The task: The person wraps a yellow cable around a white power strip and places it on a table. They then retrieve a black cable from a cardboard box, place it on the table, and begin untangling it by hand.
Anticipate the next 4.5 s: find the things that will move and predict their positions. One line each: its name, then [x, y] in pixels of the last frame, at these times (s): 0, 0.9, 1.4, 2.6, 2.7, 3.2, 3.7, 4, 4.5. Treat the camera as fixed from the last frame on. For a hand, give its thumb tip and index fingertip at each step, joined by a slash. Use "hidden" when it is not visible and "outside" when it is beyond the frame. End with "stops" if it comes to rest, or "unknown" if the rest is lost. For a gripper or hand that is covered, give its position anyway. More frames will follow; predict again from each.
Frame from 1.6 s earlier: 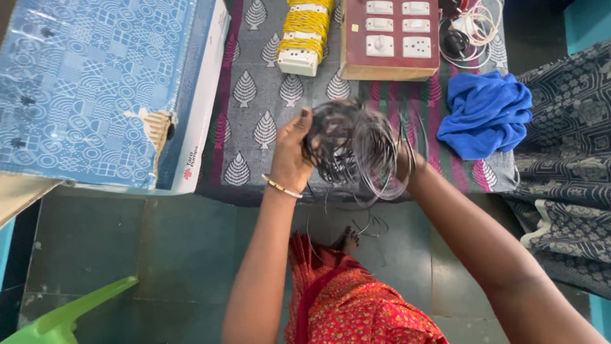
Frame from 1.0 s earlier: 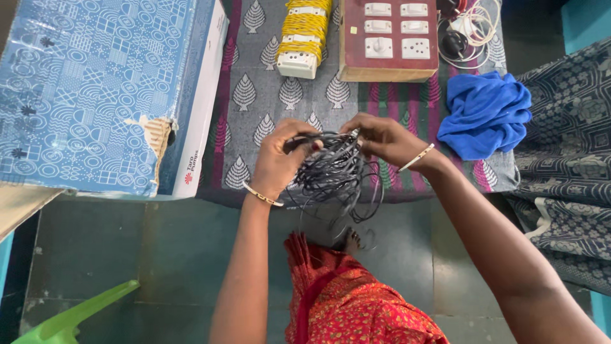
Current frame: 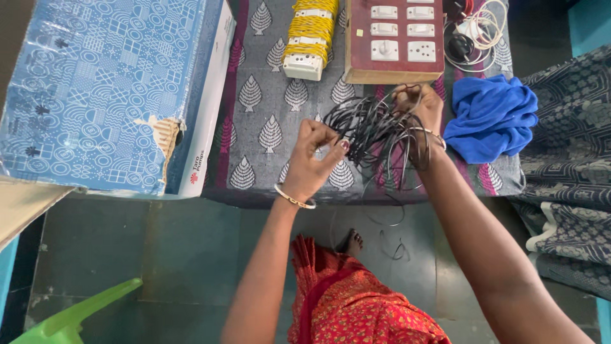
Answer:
tangled black cable: [370, 132] [331, 131] [330, 133] [373, 127] [375, 110] [394, 101] [354, 136] [360, 141] [334, 147]
left hand: [346, 145]/[334, 144] [285, 119]/[279, 132] [294, 127]/[287, 123] [293, 128]/[302, 132] [267, 128]/[273, 132] [230, 139]/[239, 139] [315, 133]/[314, 120] [351, 163]/[337, 143] [310, 181]/[302, 163]
right hand: [396, 97]/[398, 92] [393, 107]/[385, 98] [347, 136]/[359, 112] [431, 77]/[426, 78] [439, 71]/[437, 70] [466, 52]/[462, 56] [398, 80]/[393, 75] [398, 79]/[390, 76] [456, 54]/[457, 55]

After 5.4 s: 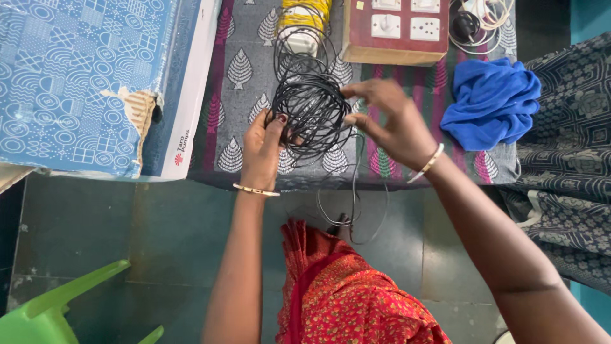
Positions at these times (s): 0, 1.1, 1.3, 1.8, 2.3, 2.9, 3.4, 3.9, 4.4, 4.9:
tangled black cable: [309, 110] [311, 109] [320, 107] [330, 113] [347, 97] [358, 107] [359, 92] [364, 87] [353, 97] [367, 89]
left hand: [284, 120]/[287, 121] [269, 111]/[272, 110] [278, 111]/[282, 112] [330, 126]/[311, 100] [345, 131]/[337, 94] [337, 150]/[341, 135] [278, 129]/[282, 122] [264, 122]/[264, 93] [317, 142]/[314, 89] [323, 139]/[325, 121]
right hand: [352, 115]/[352, 93] [373, 109]/[357, 113] [374, 90]/[359, 78] [347, 99]/[350, 98] [358, 87]/[358, 105] [388, 71]/[384, 90] [435, 43]/[426, 62] [429, 38]/[417, 61] [394, 61]/[387, 81] [434, 29]/[423, 50]

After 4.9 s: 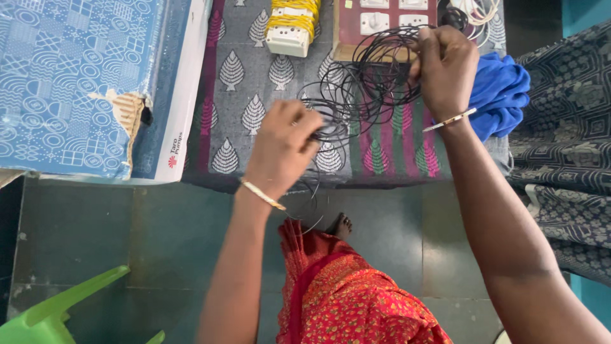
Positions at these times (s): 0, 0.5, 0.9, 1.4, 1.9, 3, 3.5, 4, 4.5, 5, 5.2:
tangled black cable: [357, 91] [337, 107] [333, 112] [337, 119] [344, 115] [302, 26] [343, 15] [351, 31] [307, 83] [320, 142] [323, 152]
left hand: [314, 141]/[316, 123] [288, 136]/[285, 123] [289, 138]/[285, 127] [278, 152]/[285, 134] [290, 138]/[289, 125] [281, 37]/[275, 42] [367, 53]/[356, 42] [330, 64]/[325, 48] [216, 82]/[220, 63] [258, 138]/[273, 118] [297, 128]/[302, 106]
right hand: [421, 30]/[412, 50] [436, 32]/[428, 33] [375, 80]/[381, 68] [428, 53]/[434, 44] [458, 33]/[467, 26] [326, 207]/[329, 166] [425, 100]/[396, 102] [467, 67]/[452, 72] [609, 49]/[595, 51] [477, 132]/[470, 132] [472, 124]/[467, 123]

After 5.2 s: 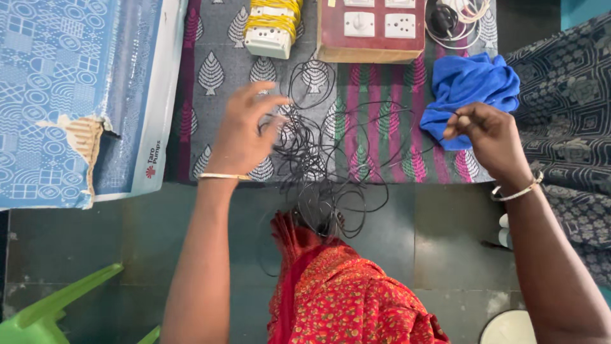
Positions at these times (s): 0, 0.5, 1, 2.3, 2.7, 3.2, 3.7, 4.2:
tangled black cable: [309, 151] [301, 135] [281, 108] [277, 114] [279, 111] [286, 121] [279, 113] [277, 115]
left hand: [278, 130]/[282, 107] [298, 125]/[275, 109] [300, 117]/[290, 110] [277, 104]/[261, 109] [279, 108]/[261, 109] [264, 98]/[274, 81] [303, 93]/[307, 86] [256, 71]/[256, 65]
right hand: [460, 121]/[455, 120] [535, 81]/[527, 83] [425, 75]/[411, 68] [367, 98]/[362, 94] [372, 85]/[365, 83] [355, 91]/[350, 88] [350, 90]/[346, 82] [427, 51]/[423, 58]

